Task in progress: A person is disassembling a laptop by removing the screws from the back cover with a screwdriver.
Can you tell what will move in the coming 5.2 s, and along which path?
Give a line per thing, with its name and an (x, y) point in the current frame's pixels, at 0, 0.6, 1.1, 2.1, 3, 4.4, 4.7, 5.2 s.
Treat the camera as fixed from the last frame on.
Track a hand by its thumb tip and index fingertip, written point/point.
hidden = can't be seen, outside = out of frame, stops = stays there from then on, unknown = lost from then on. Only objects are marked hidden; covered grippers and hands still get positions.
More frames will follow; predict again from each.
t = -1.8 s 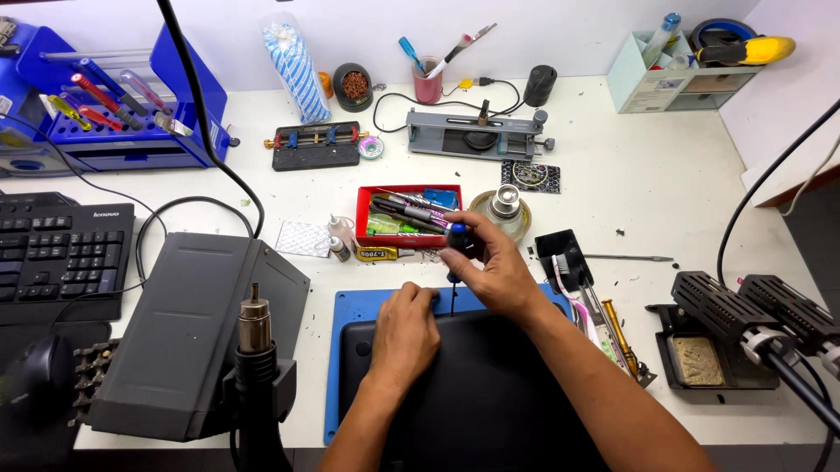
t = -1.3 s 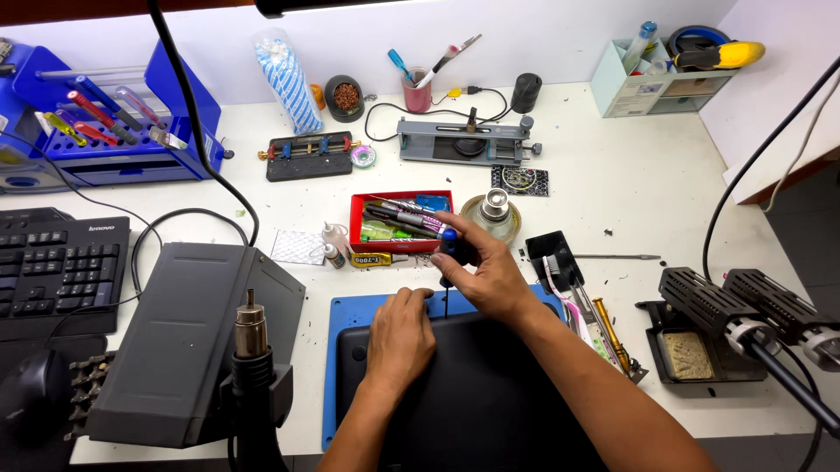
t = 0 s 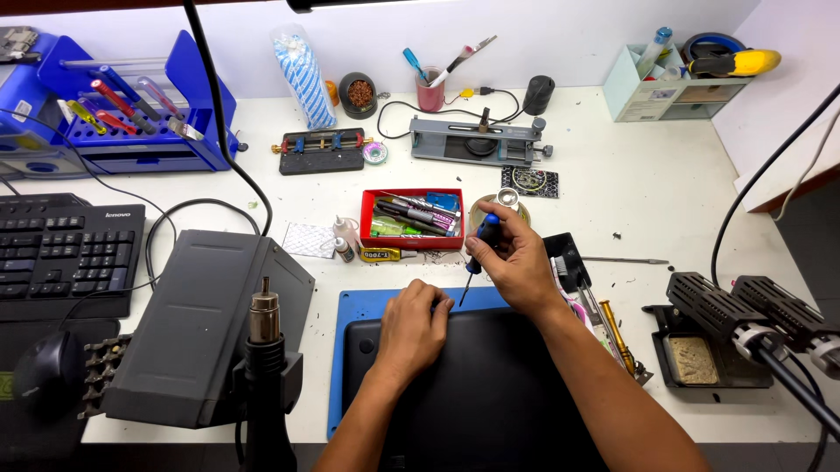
blue and black screwdriver: (479, 249) (512, 251) (567, 249) (552, 252) (561, 250) (563, 249) (553, 250) (557, 252)
left hand: (449, 299)/(448, 305) (459, 291)/(460, 292) (477, 315)/(471, 301) (476, 317)/(473, 313) stops
right hand: (472, 241)/(481, 205) (498, 247)/(511, 202) (555, 242)/(566, 206) (533, 250)/(539, 212) (546, 242)/(546, 205) (547, 237)/(553, 205) (541, 242)/(541, 215) (563, 230)/(549, 213)

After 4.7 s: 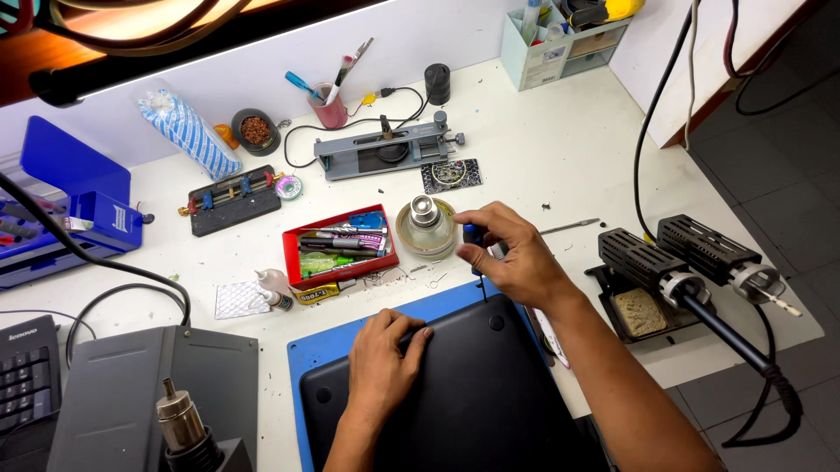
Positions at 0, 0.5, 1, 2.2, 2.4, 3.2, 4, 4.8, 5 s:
right hand: (461, 246)/(455, 217) (480, 227)/(463, 213) (465, 228)/(461, 210) (467, 233)/(454, 211) (470, 233)/(456, 213) (475, 237)/(466, 206) (476, 229)/(469, 208) (469, 226)/(456, 208) (465, 231)/(454, 210)

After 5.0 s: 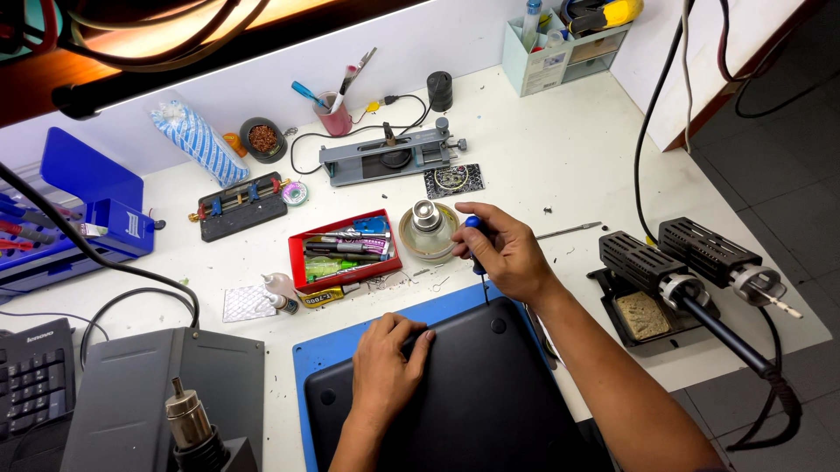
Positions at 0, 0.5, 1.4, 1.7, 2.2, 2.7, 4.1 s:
blue and black screwdriver: (478, 249) (481, 252) (477, 251) (475, 247) (504, 242) (519, 241) (410, 300)
left hand: (429, 333)/(426, 331) (430, 334)/(426, 330) (430, 334)/(426, 329) (430, 334)/(426, 329) (473, 315)/(473, 302) (492, 298)/(480, 305) (451, 398)/(430, 358)
right hand: (466, 235)/(455, 215) (471, 237)/(464, 209) (468, 243)/(460, 218) (464, 243)/(458, 204) (502, 227)/(500, 197) (519, 232)/(521, 202) (419, 293)/(428, 281)

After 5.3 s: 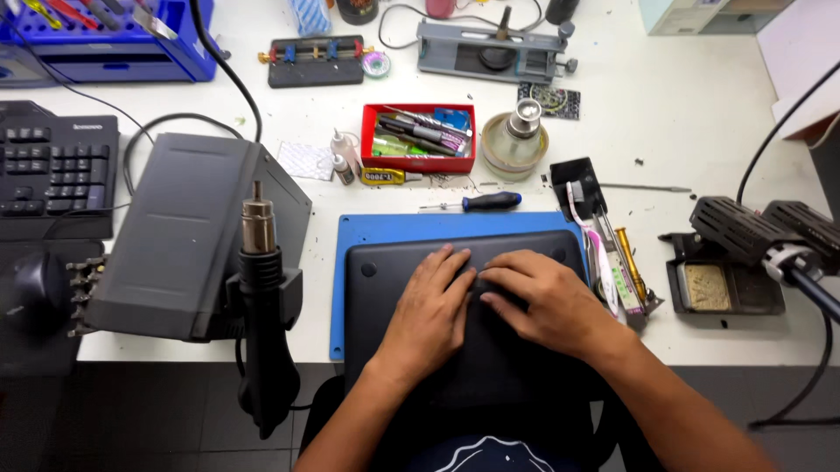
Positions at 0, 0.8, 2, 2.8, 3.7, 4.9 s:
left hand: (469, 296)/(475, 270) (486, 418)/(487, 351) (474, 397)/(482, 338) (442, 218)/(426, 223) (441, 217)/(427, 219) (449, 197)/(434, 224)
right hand: (487, 292)/(480, 272) (494, 318)/(486, 282) (487, 297)/(482, 261) (458, 232)/(486, 221) (460, 222)/(488, 225) (458, 211)/(480, 222)

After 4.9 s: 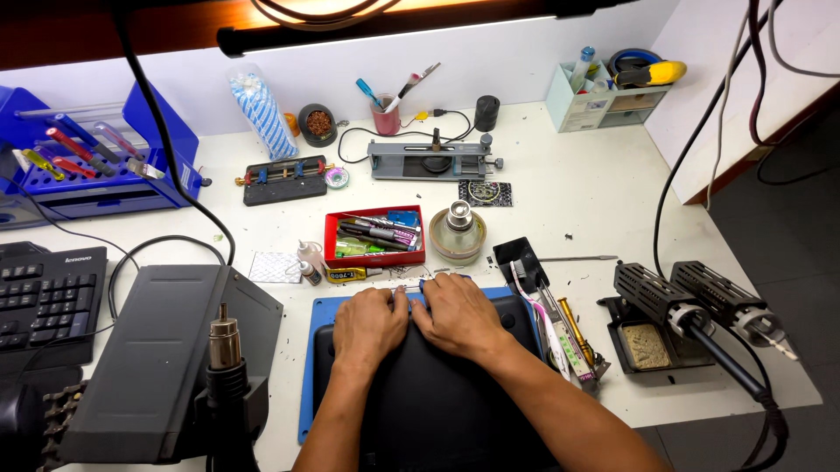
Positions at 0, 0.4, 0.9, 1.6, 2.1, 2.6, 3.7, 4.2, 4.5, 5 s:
flat metal pry tool with label: (568, 341) (568, 341) (568, 341) (568, 341) (568, 341) (561, 331) (554, 284) (553, 265) (547, 264) (520, 253)
black laptop: (430, 392) (429, 392) (428, 392) (430, 382) (430, 382) (430, 382) (430, 382) (430, 382) (430, 373) (431, 370)
left hand: (402, 290)/(393, 315) (407, 289)/(392, 320) (409, 284)/(400, 313) (414, 281)/(400, 317) (419, 285)/(401, 319) (442, 304)/(408, 322) (449, 320)/(416, 316) stops
right hand: (411, 302)/(434, 309) (414, 301)/(435, 308) (416, 292)/(434, 305) (524, 289)/(513, 288) (551, 300)/(540, 305) (573, 322)/(560, 318) (559, 294)/(564, 295) (553, 272)/(560, 263) (551, 267)/(554, 257) (518, 269)/(534, 261)

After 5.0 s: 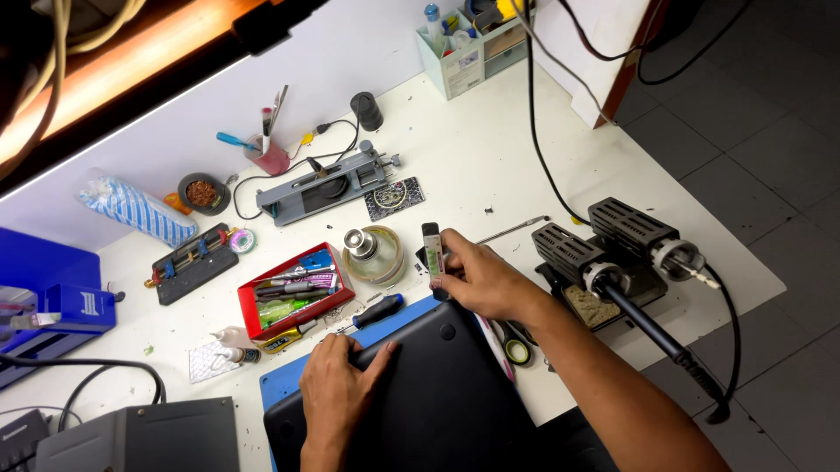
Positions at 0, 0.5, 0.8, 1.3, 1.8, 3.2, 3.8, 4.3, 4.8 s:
flat metal pry tool with label: (434, 260) (419, 266) (445, 258) (447, 260) (466, 278) (528, 333) (517, 344) (516, 337) (521, 320)
right hand: (433, 281)/(446, 266) (426, 280)/(429, 266) (443, 272)/(457, 263) (447, 290)/(455, 272) (465, 304)/(456, 294) (510, 362)/(503, 353) (509, 361)/(507, 358) (497, 344)/(498, 346) (512, 336)/(516, 346)

